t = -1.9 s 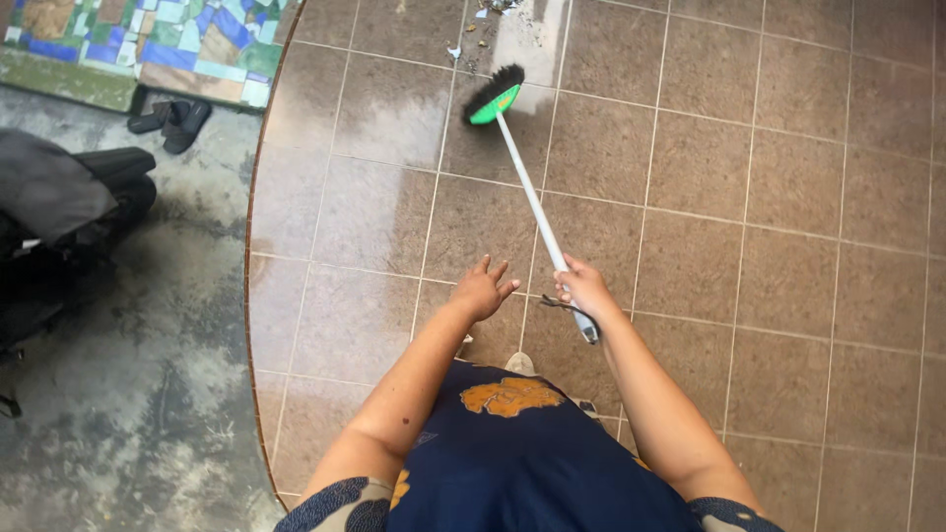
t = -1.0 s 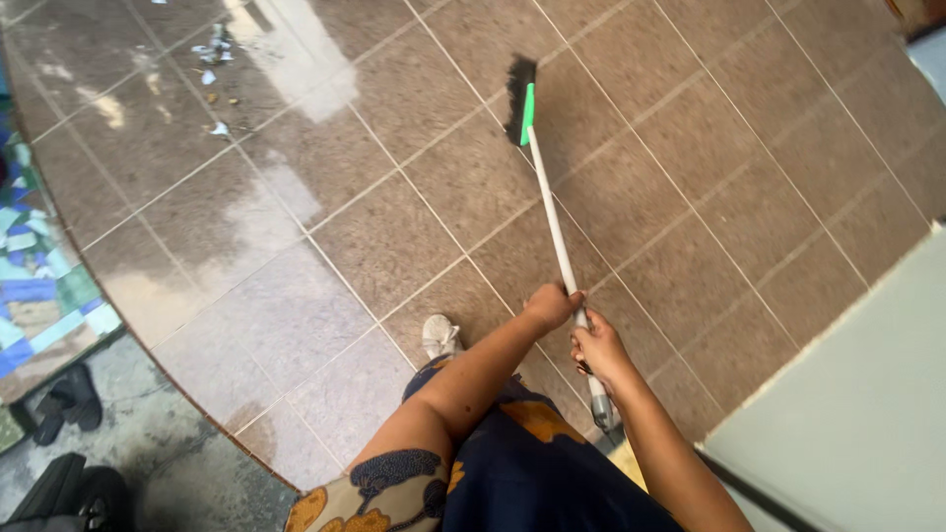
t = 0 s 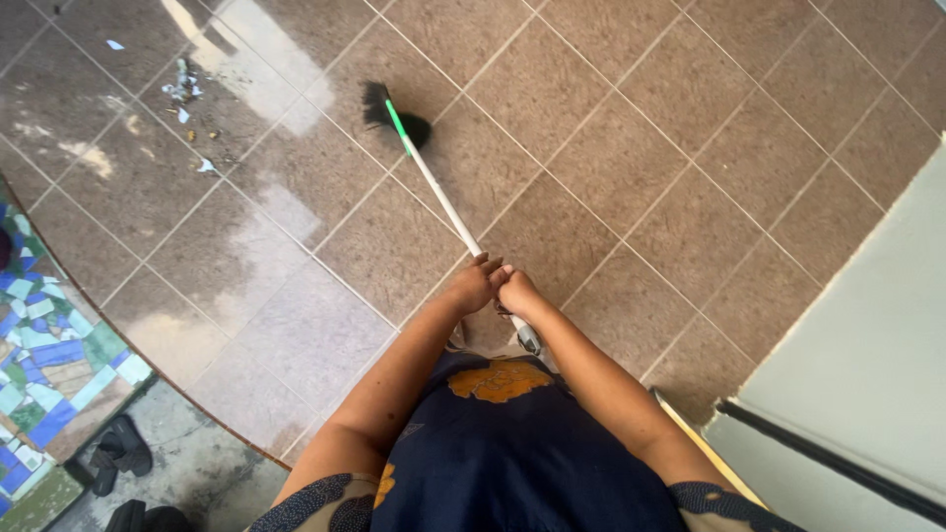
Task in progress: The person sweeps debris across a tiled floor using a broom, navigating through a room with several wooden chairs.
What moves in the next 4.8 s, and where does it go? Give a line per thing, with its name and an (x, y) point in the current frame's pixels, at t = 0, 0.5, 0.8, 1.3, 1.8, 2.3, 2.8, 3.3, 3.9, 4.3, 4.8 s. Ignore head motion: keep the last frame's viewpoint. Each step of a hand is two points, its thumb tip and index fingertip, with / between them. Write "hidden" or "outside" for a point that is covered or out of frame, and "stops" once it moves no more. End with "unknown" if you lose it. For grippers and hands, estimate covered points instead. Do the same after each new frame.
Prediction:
green broom with white handle and black bristles: (442, 201) (561, 182) (535, 220) (383, 148) (585, 145) (502, 155) (466, 67) (598, 99) (374, 45) (457, 1) (466, 69)
left hand: (512, 272)/(509, 260) (517, 263)/(512, 242) (491, 253)/(485, 232) (452, 228)/(446, 210) (511, 221)/(505, 204) (532, 188)/(521, 175) (536, 133)/(523, 128) (540, 123)/(526, 119) (458, 84)/(451, 88) (455, 69)/(451, 71) (439, 61)/(434, 66)
right hand: (495, 276)/(495, 286) (559, 276)/(572, 252) (534, 286)/(536, 285) (451, 233)/(443, 235) (574, 225)/(575, 219) (520, 224)/(519, 224) (533, 164)/(528, 151) (601, 160)/(601, 152) (445, 115)/(442, 121) (495, 92)/(500, 73) (481, 132)/(476, 123)

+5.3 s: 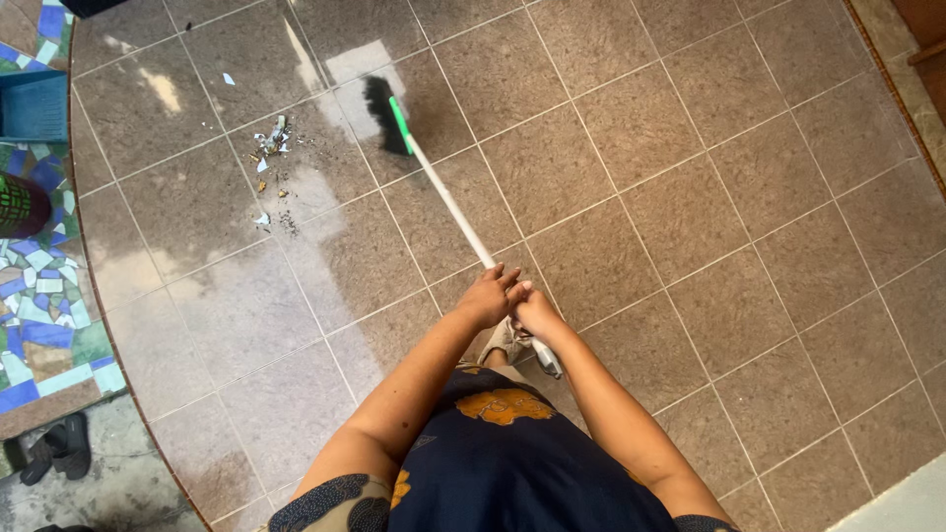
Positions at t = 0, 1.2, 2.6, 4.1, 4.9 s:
green broom with white handle and black bristles: (455, 213) (510, 173) (430, 90) outside (485, 22)
left hand: (527, 287)/(515, 269) (590, 232)/(573, 222) (519, 133)/(509, 147) (626, 61)/(609, 61) (585, 43)/(572, 46)
right hand: (510, 300)/(504, 301) (546, 252)/(543, 247) (493, 177)/(493, 183) (641, 76)/(639, 60) (548, 93)/(543, 100)

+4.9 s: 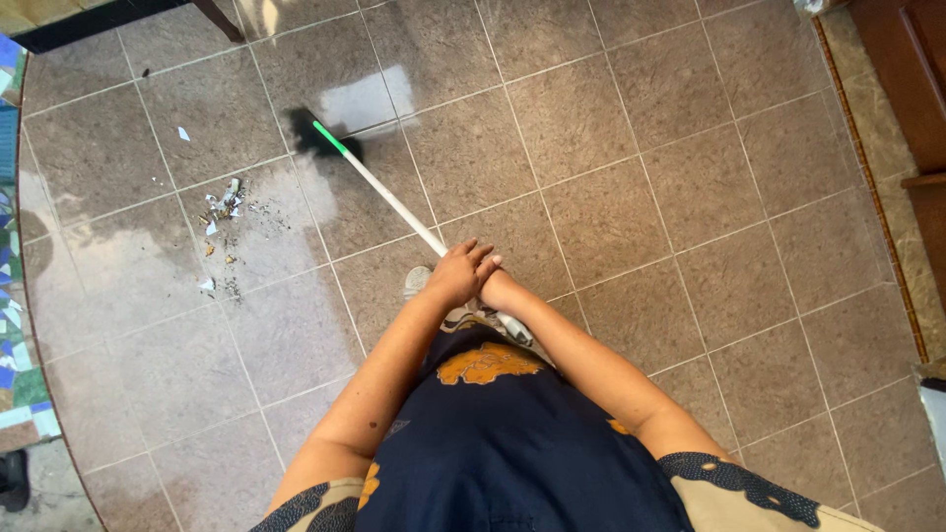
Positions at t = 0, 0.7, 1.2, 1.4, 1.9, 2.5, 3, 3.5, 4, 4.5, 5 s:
green broom with white handle and black bristles: (402, 213) (524, 155) (362, 144) (380, 117) (458, 95) (402, 16) (377, 95) (353, 73) (284, 138) (276, 114) (223, 92)
left hand: (497, 262)/(491, 247) (464, 212)/(458, 198) (444, 187)/(443, 187) (438, 178)/(436, 169) (438, 154)/(430, 140) (449, 87)/(437, 81) (432, 93)/(415, 93) (406, 96)/(390, 96) (363, 132)/(348, 128) (316, 139)/(304, 140) (305, 116)/(293, 124)
right hand: (467, 282)/(464, 281) (519, 215)/(525, 211) (430, 224)/(430, 226) (438, 200)/(437, 191) (476, 150)/(483, 134) (467, 85)/(462, 62) (439, 137)/(430, 121) (433, 126)/(422, 103) (364, 164)/(367, 172) (343, 152)/(331, 140) (325, 109)/(293, 89)

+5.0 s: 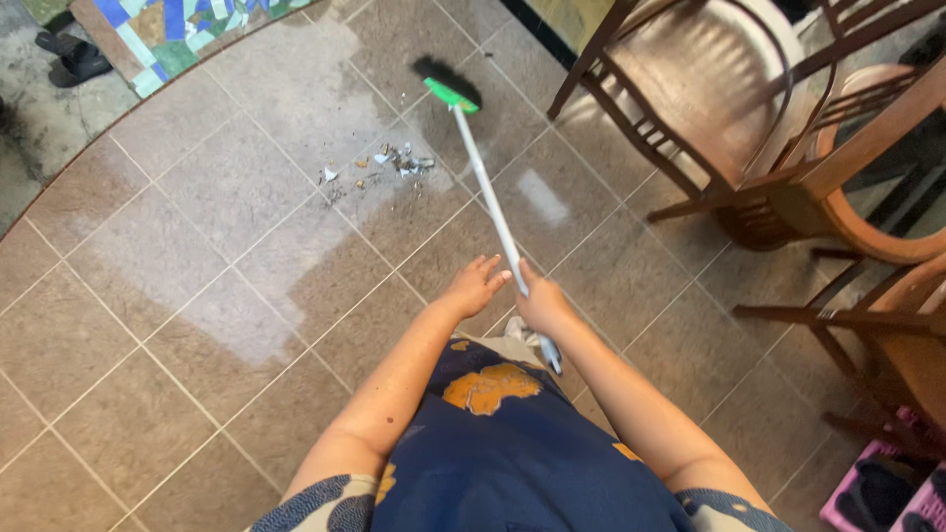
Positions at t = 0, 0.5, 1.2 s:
green broom with white handle and black bristles: (492, 207) (408, 268) (379, 312)
left hand: (505, 277)/(495, 258) (485, 288)/(477, 296) (431, 319)/(437, 317)
right hand: (519, 294)/(523, 258) (537, 339)/(509, 315) (453, 332)/(438, 320)

